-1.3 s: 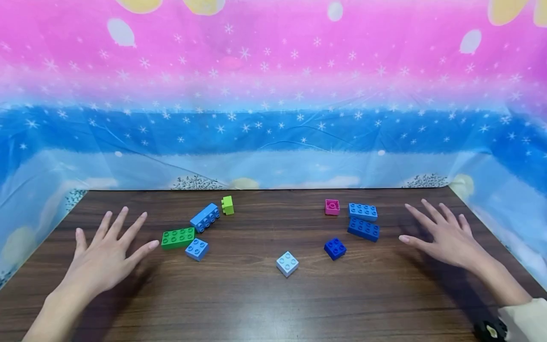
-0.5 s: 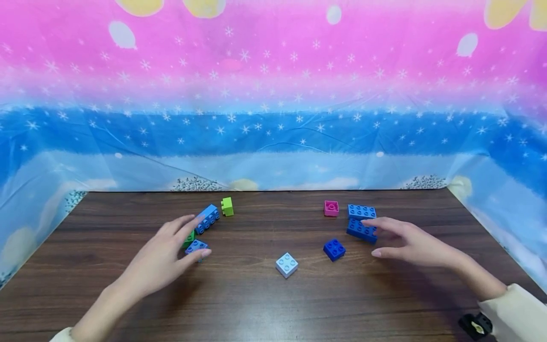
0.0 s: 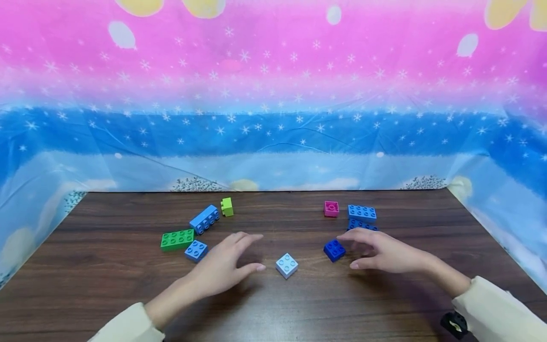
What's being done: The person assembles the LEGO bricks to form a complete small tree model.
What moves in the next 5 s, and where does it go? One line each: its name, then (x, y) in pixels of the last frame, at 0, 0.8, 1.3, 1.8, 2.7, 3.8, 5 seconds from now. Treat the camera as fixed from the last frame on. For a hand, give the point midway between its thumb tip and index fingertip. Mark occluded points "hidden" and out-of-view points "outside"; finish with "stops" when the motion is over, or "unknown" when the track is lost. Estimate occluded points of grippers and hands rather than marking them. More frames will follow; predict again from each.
dark blue square brick: (334, 250) (334, 249) (334, 250) (327, 248) (291, 258) stops
left hand: (259, 246) (283, 261) (283, 261) (282, 257) (280, 259) (282, 252) (282, 253)
right hand: (334, 247) (326, 245) (326, 246) (319, 244) (287, 254) stops

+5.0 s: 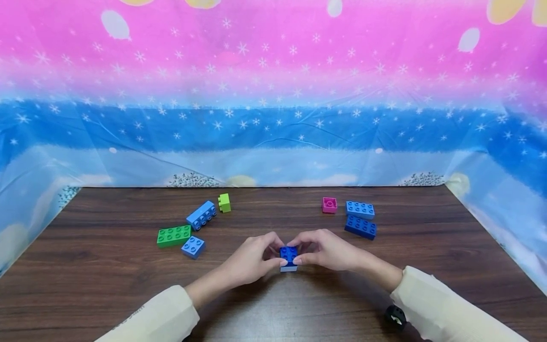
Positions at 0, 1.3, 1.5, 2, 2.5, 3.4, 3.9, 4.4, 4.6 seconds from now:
sky blue square brick: (192, 247) (192, 247) (192, 247) (194, 247) (194, 247) (236, 244) (272, 248) (287, 250) (287, 249)
left hand: (280, 250) (237, 232) (213, 234) (197, 240) (195, 243) (235, 238) (269, 244) (282, 247) (283, 247)

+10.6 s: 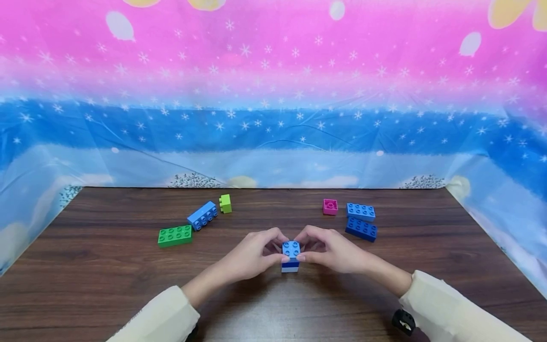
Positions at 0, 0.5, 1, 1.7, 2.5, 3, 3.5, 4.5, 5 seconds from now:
long dark blue brick: (362, 228) (362, 228) (362, 228) (362, 228) (362, 228) (360, 228) (357, 230) (310, 244) (308, 245)
right hand: (290, 247) (290, 246) (290, 246) (312, 231) (346, 222) (345, 222) (341, 225) (296, 240) (293, 240)

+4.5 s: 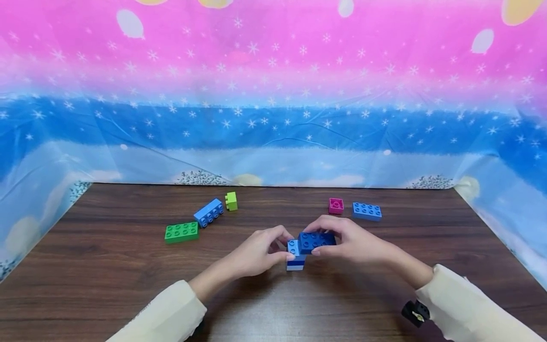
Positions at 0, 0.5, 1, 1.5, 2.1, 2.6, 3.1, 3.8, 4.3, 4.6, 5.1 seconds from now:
left hand: (288, 245) (288, 245) (288, 245) (289, 244) (266, 234) (219, 221) (191, 221) (191, 225) (190, 227) stops

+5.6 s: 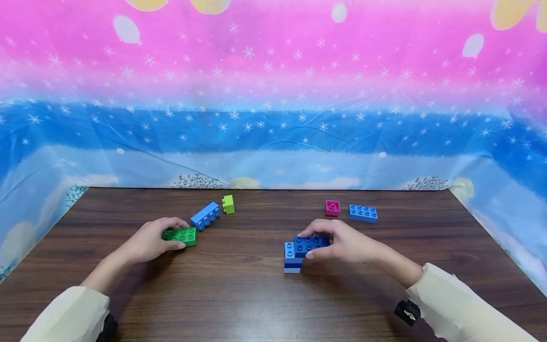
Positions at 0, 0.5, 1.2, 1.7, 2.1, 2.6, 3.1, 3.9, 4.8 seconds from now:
long green brick: (180, 237) (200, 238) (251, 240) (274, 245) (278, 245) stops
left hand: (189, 233) (208, 233) (255, 235) (277, 241) (281, 241) stops

